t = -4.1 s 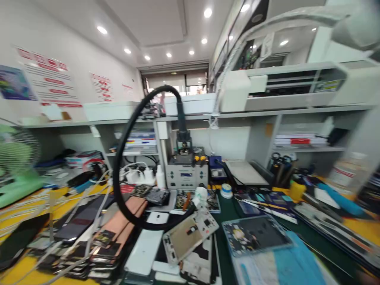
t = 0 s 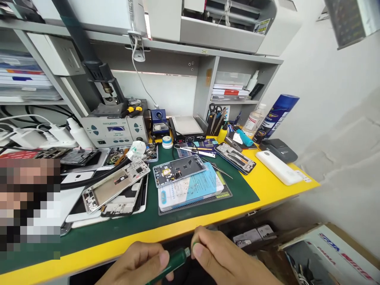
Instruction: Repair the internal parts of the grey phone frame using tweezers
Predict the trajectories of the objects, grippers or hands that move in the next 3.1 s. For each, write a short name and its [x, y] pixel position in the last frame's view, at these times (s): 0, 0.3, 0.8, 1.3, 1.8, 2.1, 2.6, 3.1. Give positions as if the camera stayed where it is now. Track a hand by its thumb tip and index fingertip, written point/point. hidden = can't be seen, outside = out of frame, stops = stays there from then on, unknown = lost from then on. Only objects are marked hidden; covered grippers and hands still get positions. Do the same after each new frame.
green syringe tube: [172, 262] [171, 267] [169, 274] [166, 282] [158, 250] [157, 239] [152, 231] [143, 231]
small green tip cap: hidden [194, 246] [202, 252] [201, 265] [229, 213] [238, 187] [234, 185] hidden
wide green end cap: hidden hidden hidden hidden [140, 280] [149, 274] [156, 257] [161, 250]
right hand: [191, 240]/[196, 260] [194, 236]/[193, 261] [204, 253]/[197, 261] [203, 279]/[191, 273] [224, 215]/[221, 213] [234, 191]/[234, 185] [231, 187]/[232, 184] [232, 188]/[232, 182]

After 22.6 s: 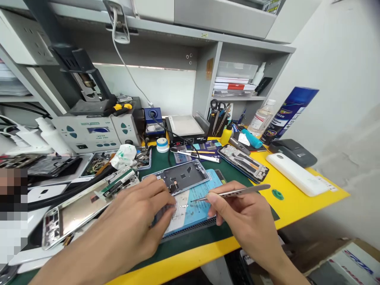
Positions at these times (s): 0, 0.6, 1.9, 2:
metal tweezers: [232, 193] [224, 198] [226, 200] [226, 200]
left hand: [178, 208]/[175, 213] [176, 202]/[176, 213] [180, 202]/[175, 211] [182, 201]/[175, 210]
right hand: [206, 193]/[207, 206] [201, 197]/[203, 213] [202, 198]/[203, 210] [202, 199]/[202, 208]

